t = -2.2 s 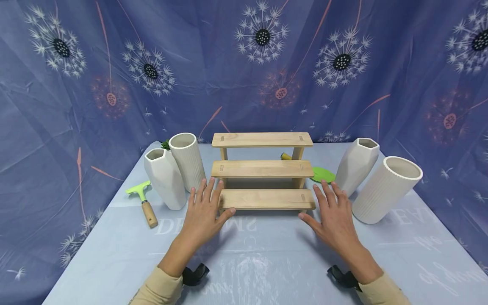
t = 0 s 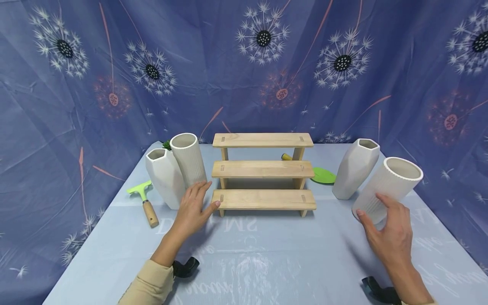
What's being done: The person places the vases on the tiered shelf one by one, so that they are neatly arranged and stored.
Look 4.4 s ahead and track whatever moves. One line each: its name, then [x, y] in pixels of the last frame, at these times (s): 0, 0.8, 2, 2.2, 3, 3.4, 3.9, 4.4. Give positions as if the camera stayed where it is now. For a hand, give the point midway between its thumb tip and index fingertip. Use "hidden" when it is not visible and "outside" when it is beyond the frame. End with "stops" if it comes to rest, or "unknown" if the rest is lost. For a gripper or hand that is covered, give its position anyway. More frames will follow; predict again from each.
right hand: [373, 202] [395, 206] [395, 203] [394, 202] [390, 200] stops

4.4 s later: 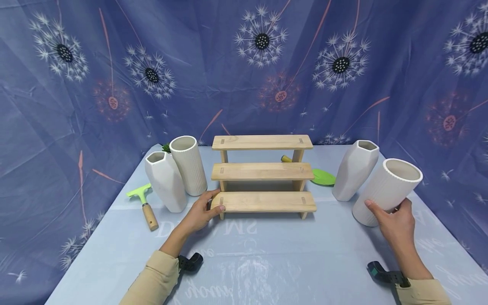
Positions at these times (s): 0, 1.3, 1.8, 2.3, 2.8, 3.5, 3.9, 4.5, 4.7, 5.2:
white ribbed cylindrical vase: [387, 192] [370, 192] [361, 190] [351, 186] [340, 182] [323, 180] [313, 178] [303, 176] [300, 176] [295, 176]
right hand: [388, 201] [369, 201] [358, 197] [347, 191] [336, 188] [320, 184] [311, 183] [302, 182] [299, 182] [294, 181]

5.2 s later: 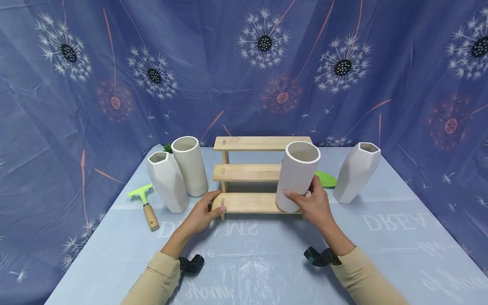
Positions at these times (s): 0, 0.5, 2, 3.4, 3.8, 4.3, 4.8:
right hand: [295, 183] [291, 181] [301, 185] [313, 198] [311, 201] [308, 200] [307, 201]

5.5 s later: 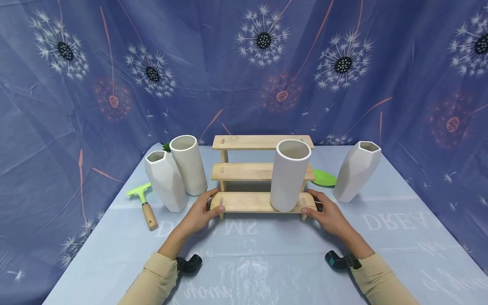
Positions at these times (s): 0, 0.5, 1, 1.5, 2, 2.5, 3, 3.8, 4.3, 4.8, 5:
left hand: [221, 199] [214, 202] [203, 203] [185, 204] [170, 205] [160, 201] [162, 192] [166, 188] stops

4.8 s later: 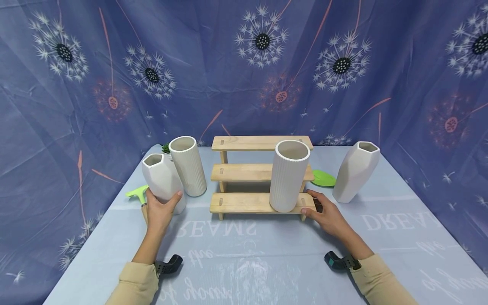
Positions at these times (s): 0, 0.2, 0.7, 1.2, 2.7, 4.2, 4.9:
white faceted vase: [163, 183] [162, 184] [163, 186] [176, 181] [225, 173] [241, 171] [241, 171]
left hand: [166, 189] [165, 191] [168, 192] [181, 189] [228, 180] [242, 177] [242, 177]

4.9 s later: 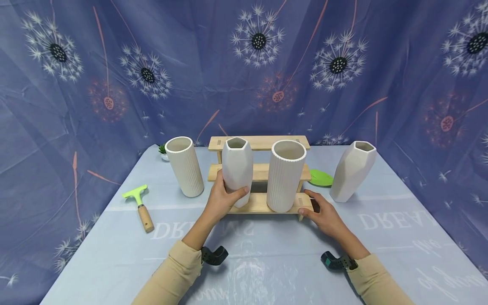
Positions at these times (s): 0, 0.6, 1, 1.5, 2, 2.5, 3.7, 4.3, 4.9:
left hand: [239, 178] [232, 181] [223, 185] [206, 185] [187, 181] [179, 178] [186, 175] stops

